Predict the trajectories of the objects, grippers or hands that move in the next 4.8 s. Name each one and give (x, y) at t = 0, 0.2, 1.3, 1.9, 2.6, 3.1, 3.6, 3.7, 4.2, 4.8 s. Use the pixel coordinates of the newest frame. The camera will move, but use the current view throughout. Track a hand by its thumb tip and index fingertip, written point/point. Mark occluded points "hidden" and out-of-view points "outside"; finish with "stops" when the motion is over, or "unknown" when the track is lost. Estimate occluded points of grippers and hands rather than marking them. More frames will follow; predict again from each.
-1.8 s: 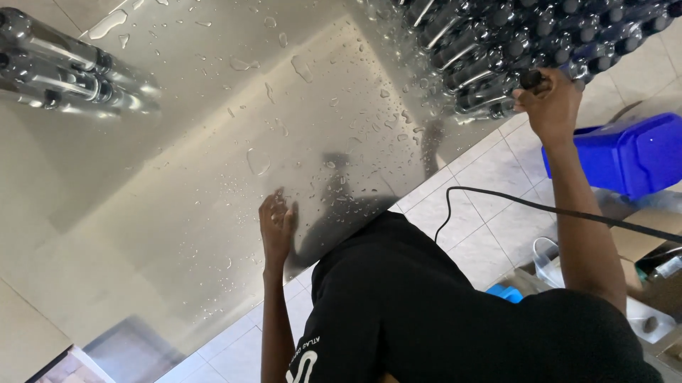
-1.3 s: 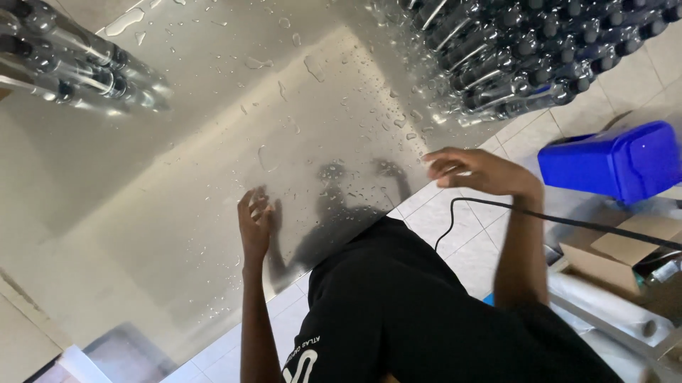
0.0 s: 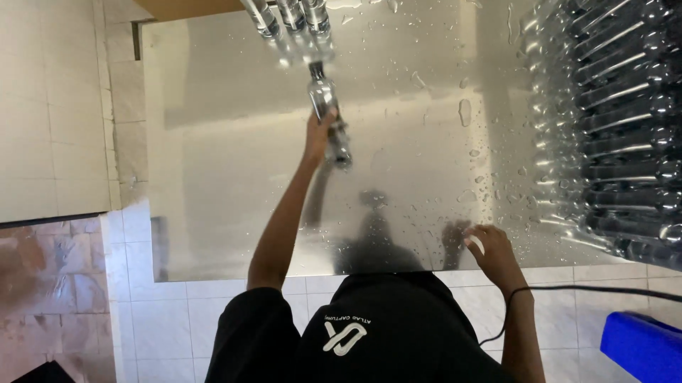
clear bottle with black cap: (323, 96) (366, 169) (390, 222) (396, 226) (417, 238) (455, 254) (479, 263) (482, 251) (554, 269) (648, 263)
left hand: (340, 109)/(335, 105) (380, 176)/(378, 174) (399, 246)/(399, 227) (401, 247)/(401, 225) (429, 263)/(429, 241) (471, 285)/(465, 255) (499, 296)/(495, 275) (493, 271)/(495, 246) (552, 276)/(584, 268) (462, 257)/(459, 228)
right hand: (464, 241)/(468, 232) (454, 236)/(457, 227) (423, 216)/(418, 190) (453, 205)/(463, 234) (463, 237)/(461, 211) (504, 240)/(512, 259) (539, 257)/(546, 269) (534, 259)/(538, 267) (635, 302)/(620, 294) outside

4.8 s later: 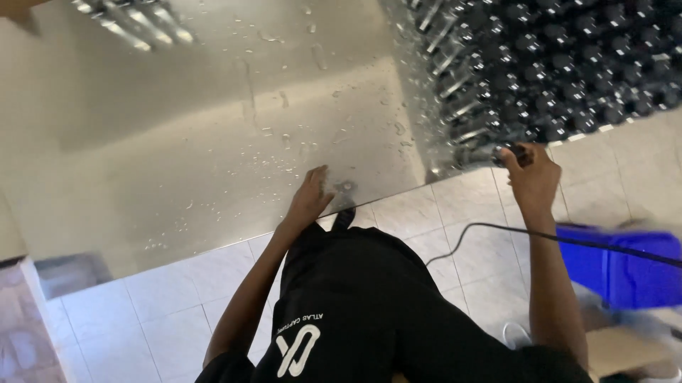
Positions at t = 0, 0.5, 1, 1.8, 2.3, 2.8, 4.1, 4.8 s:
clear bottle with black cap: hidden hidden hidden (162, 71) (270, 153) (307, 162) (312, 188) (370, 179)
left hand: (336, 190)/(329, 164) (238, 173)/(225, 159) (105, 15)/(65, 11) (161, 70)/(177, 74) (275, 143)/(288, 147) (315, 175)/(318, 164) (318, 203)/(320, 195) (379, 180)/(386, 176)
right hand: (504, 150)/(519, 149) (504, 151)/(534, 141) (389, 173)/(389, 175) (356, 183)/(365, 187) (355, 185)/(364, 184) (325, 128)/(329, 115) (351, 184)/(359, 158) (393, 203)/(406, 211)

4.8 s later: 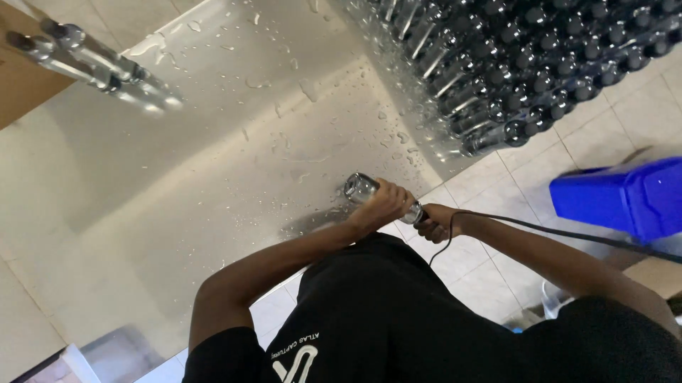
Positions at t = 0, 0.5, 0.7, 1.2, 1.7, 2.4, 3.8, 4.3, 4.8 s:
clear bottle with black cap: (386, 199) (454, 180) (476, 164) (477, 156) (464, 155) stops
clear bottle with black cap: (66, 63) (66, 63) (66, 63) (66, 63) (66, 63) (90, 125) (298, 212) (304, 231) (304, 227)
left hand: (396, 199)/(401, 194) (434, 206)/(435, 166) (384, 198)/(382, 172) (292, 203)/(284, 190) (127, 110)/(81, 108) (111, 125)/(93, 117) (316, 225)/(309, 201) (316, 252)/(320, 227) (318, 244)/(322, 209)
right hand: (414, 215)/(429, 220) (467, 181)/(480, 173) (483, 166)/(499, 161) (488, 151)/(509, 148) (337, 169)/(341, 139) (359, 225)/(362, 208) (336, 190)/(327, 169) (337, 193)/(335, 178) (350, 198)/(334, 178)

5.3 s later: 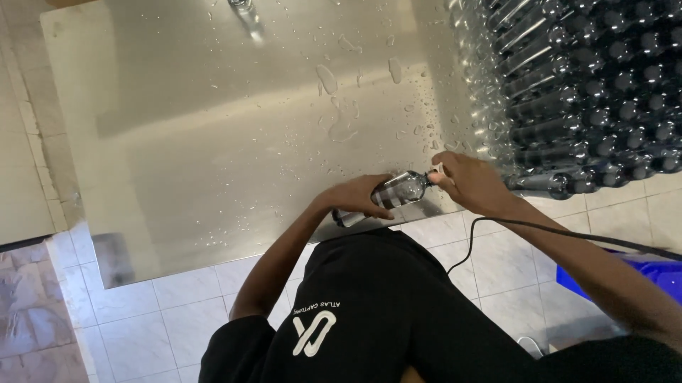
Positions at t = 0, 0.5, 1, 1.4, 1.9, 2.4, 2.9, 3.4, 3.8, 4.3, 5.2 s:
clear bottle with black cap: (387, 196) (395, 203) (440, 173) (514, 154) (534, 160) stops
clear bottle with black cap: (241, 4) (241, 4) (241, 4) (241, 4) outside outside (250, 25) (310, 159) (330, 164) (357, 187) (338, 180)
left hand: (399, 218)/(397, 178) (401, 216)/(406, 203) (428, 184)/(451, 162) (414, 161)/(415, 126) (296, 123)/(279, 101) outside (264, 29)/(262, 28) (317, 150)/(324, 152) (343, 172)/(342, 163) (364, 210)/(364, 187) (349, 190)/(346, 185)
right hand: (431, 175)/(437, 173) (445, 174)/(454, 196) (488, 172)/(484, 168) (532, 156)/(541, 149) (558, 163)/(568, 158) (538, 202)/(552, 177) (444, 241)/(443, 233) (418, 215)/(418, 209) (403, 194)/(400, 181) (391, 171)/(392, 150) (394, 159)/(394, 147)

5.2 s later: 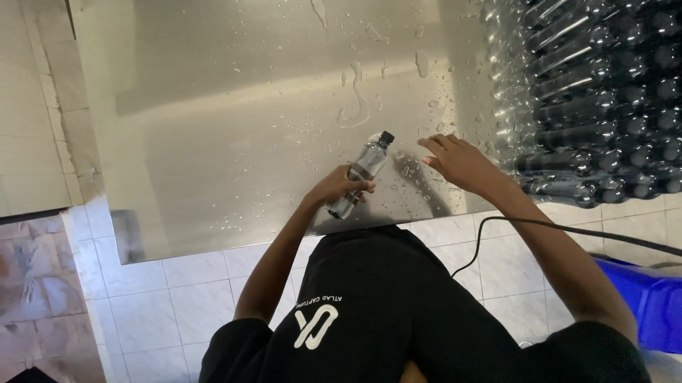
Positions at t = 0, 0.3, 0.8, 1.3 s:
clear bottle with black cap: (361, 174) (372, 184) (402, 190) (471, 165)
left hand: (374, 186)/(369, 180) (381, 204)/(380, 189) (399, 215)/(402, 207) (447, 182)/(458, 162)
right hand: (422, 158)/(421, 145) (414, 161)/(406, 142) (440, 175)/(446, 157) (501, 165)/(511, 176)

